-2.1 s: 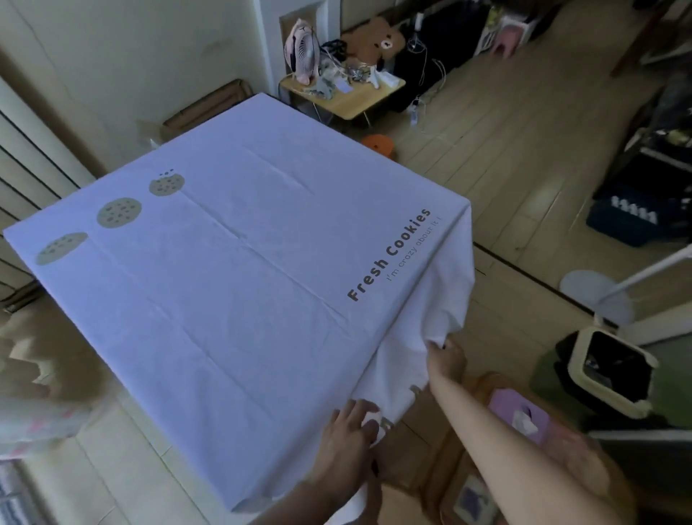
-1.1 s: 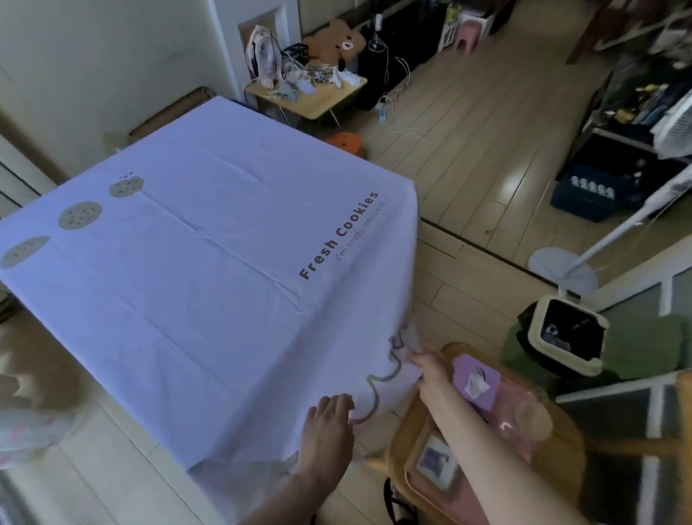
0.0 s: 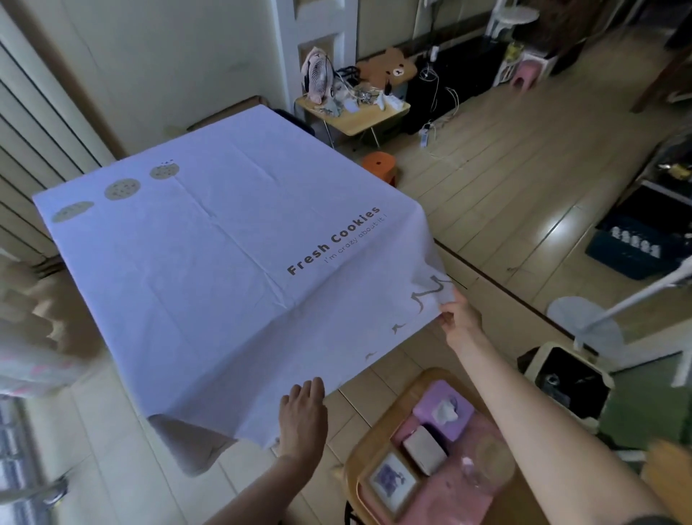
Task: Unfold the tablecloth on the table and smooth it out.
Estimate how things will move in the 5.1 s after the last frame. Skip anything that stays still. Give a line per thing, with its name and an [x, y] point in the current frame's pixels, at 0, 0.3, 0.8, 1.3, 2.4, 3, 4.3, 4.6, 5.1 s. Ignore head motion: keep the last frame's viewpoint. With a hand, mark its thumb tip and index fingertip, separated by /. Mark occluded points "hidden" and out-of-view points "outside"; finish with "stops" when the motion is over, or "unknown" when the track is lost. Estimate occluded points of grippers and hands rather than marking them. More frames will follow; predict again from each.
white Fresh Cookies tablecloth: [238, 260] [240, 263] [251, 269] [254, 262] [242, 245] [242, 245] [242, 236] [242, 240] [255, 246]
left hand: [312, 437]/[323, 409] [312, 460]/[331, 435] [292, 485]/[297, 469] outside/[323, 515] [80, 433]/[94, 424] [40, 317]/[53, 297] [56, 256]/[82, 237] [39, 260]/[68, 244] [46, 221]/[73, 212]
right hand: [437, 313]/[445, 289] [454, 288]/[454, 270] [475, 292]/[489, 273] [467, 316]/[470, 302] [179, 403]/[182, 381] [102, 324]/[110, 293] [106, 328]/[138, 314] [100, 345]/[133, 323] [92, 299]/[120, 289]

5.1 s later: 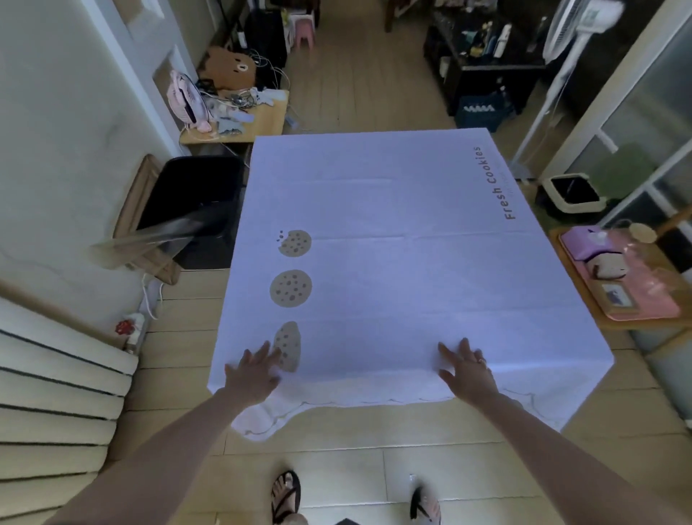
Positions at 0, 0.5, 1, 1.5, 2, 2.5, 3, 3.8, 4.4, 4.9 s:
white Fresh Cookies tablecloth: [389, 254] [387, 254] [382, 253] [382, 253] [382, 253] [429, 275] [435, 272] [348, 284] [333, 281] [328, 281]
left hand: [278, 377]/[278, 349] [256, 381]/[254, 348] [303, 467]/[316, 414] [356, 457]/[357, 429] [363, 407]/[375, 398] [375, 405]/[387, 396] [450, 403]/[474, 399] [354, 389]/[352, 382] [245, 406]/[235, 404] [252, 406]/[243, 422]
right hand: [439, 370]/[439, 343] [395, 391]/[401, 358] [445, 428]/[445, 391] [459, 421]/[461, 389] [444, 397]/[452, 383] [500, 403]/[520, 399] [561, 405]/[560, 407] [402, 382]/[399, 376] [268, 391]/[251, 387] [276, 383]/[260, 376]

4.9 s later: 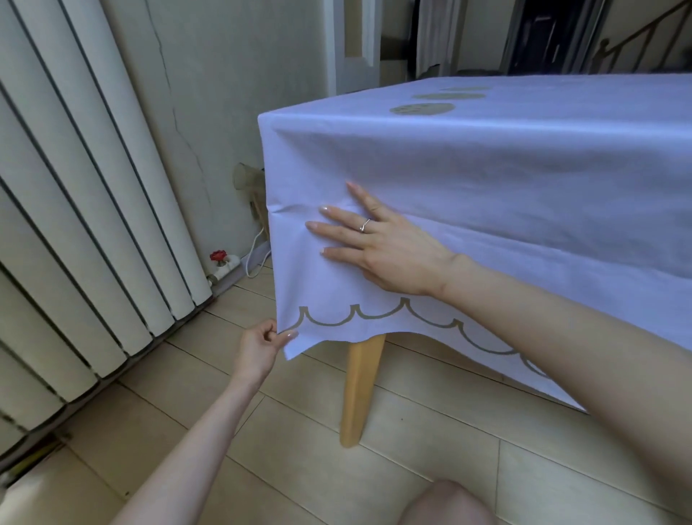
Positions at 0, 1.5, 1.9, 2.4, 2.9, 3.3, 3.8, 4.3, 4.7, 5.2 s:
white Fresh Cookies tablecloth: [487, 195] [598, 116] [623, 105] [634, 140] [639, 128] [606, 121] [582, 140] stops
left hand: [298, 332]/[274, 344] [369, 127]/[366, 93] [367, 127]/[363, 104] unknown
right hand: [361, 248]/[338, 244] [360, 142]/[396, 108] [387, 97]/[407, 90] [445, 100]/[455, 96] [317, 107]/[413, 125] [272, 143]/[371, 126] [244, 126]/[312, 100] [243, 130]/[305, 122] [236, 134]/[283, 145] [269, 101]/[315, 110]

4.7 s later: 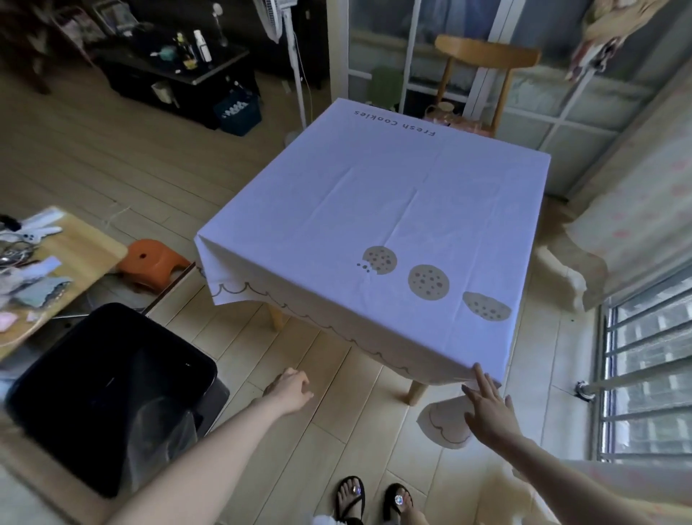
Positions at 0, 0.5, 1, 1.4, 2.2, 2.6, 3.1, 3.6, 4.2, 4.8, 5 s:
white Fresh Cookies tablecloth: [395, 222] [395, 222] [391, 215] [389, 215] [387, 216] stops
left hand: [313, 392]/[309, 381] [289, 344]/[285, 332] [273, 268]/[274, 252] [259, 266]/[260, 249] [267, 251]/[267, 227] [265, 253]/[263, 229] [254, 261]/[252, 237] [264, 251]/[260, 233] [282, 252]/[277, 227] [281, 249]/[277, 223] [281, 246]/[277, 221]
right hand: [472, 413]/[463, 383] [466, 385]/[462, 357] [407, 333]/[423, 317] [410, 321]/[428, 306] [380, 307]/[410, 290] [371, 302]/[407, 292] [361, 314]/[397, 302] [410, 327]/[444, 319] [429, 333]/[463, 318] [429, 324]/[462, 311] [428, 321]/[460, 306]

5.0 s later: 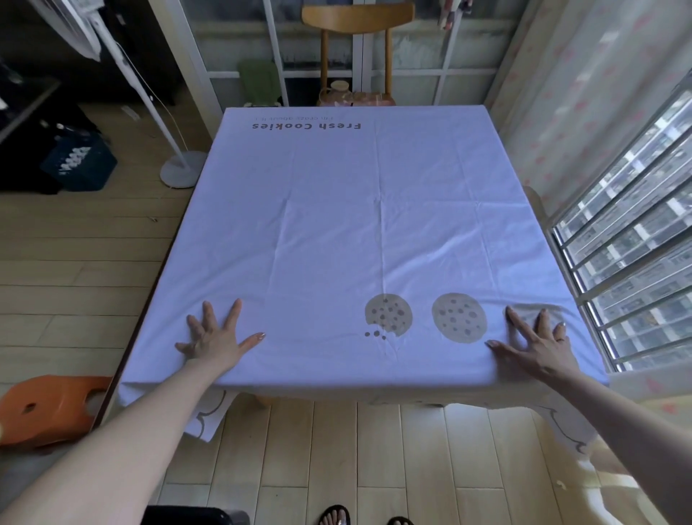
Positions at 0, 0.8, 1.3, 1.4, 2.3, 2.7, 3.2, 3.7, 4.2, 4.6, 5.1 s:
white Fresh Cookies tablecloth: [357, 236] [359, 241] [357, 236] [357, 236] [354, 237] [355, 234] [356, 226] [357, 233] [357, 233] [358, 242] [343, 273]
left hand: [262, 335]/[237, 301] [247, 355]/[218, 320] [243, 370]/[212, 335] [242, 366]/[211, 330] [240, 358]/[210, 318] [239, 364]/[212, 337] [256, 423]/[229, 377] [347, 456]/[332, 438] [377, 455]/[380, 427] [387, 455]/[398, 434] [416, 498]/[422, 514]
right hand: [490, 345]/[509, 309] [483, 360]/[501, 319] [483, 369]/[499, 327] [481, 360]/[497, 321] [480, 360]/[500, 323] [503, 372]/[517, 337] [510, 401]/[523, 362] [428, 476]/[433, 445] [411, 430]/[420, 421] [409, 420]/[406, 411] [452, 517]/[453, 523]

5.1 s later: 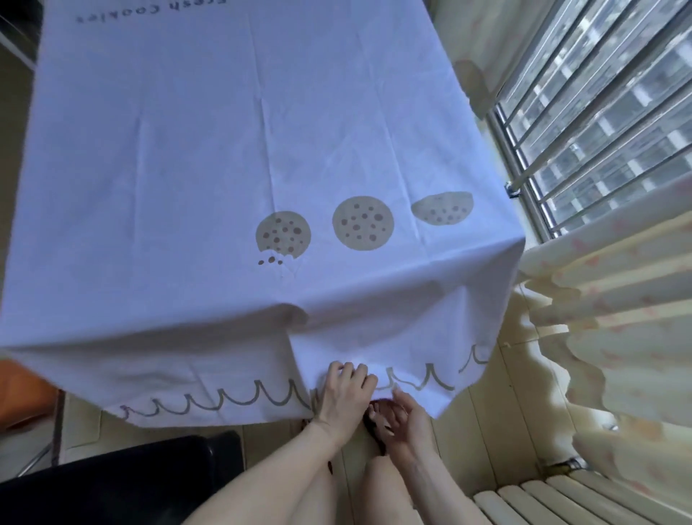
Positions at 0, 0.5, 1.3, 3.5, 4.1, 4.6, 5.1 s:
white Fresh Cookies tablecloth: [265, 189] [260, 187] [261, 189] [266, 232] [272, 242] [249, 186] [237, 133]
left hand: [350, 385]/[359, 397] [348, 444]/[368, 430] [326, 474]/[345, 459] outside outside outside [97, 416]/[95, 405]
right hand: [385, 393]/[386, 398] [421, 452]/[407, 398] [487, 468]/[450, 454] [611, 483]/[614, 491] [598, 458]/[561, 424] [563, 471]/[545, 459] [504, 321]/[496, 298]

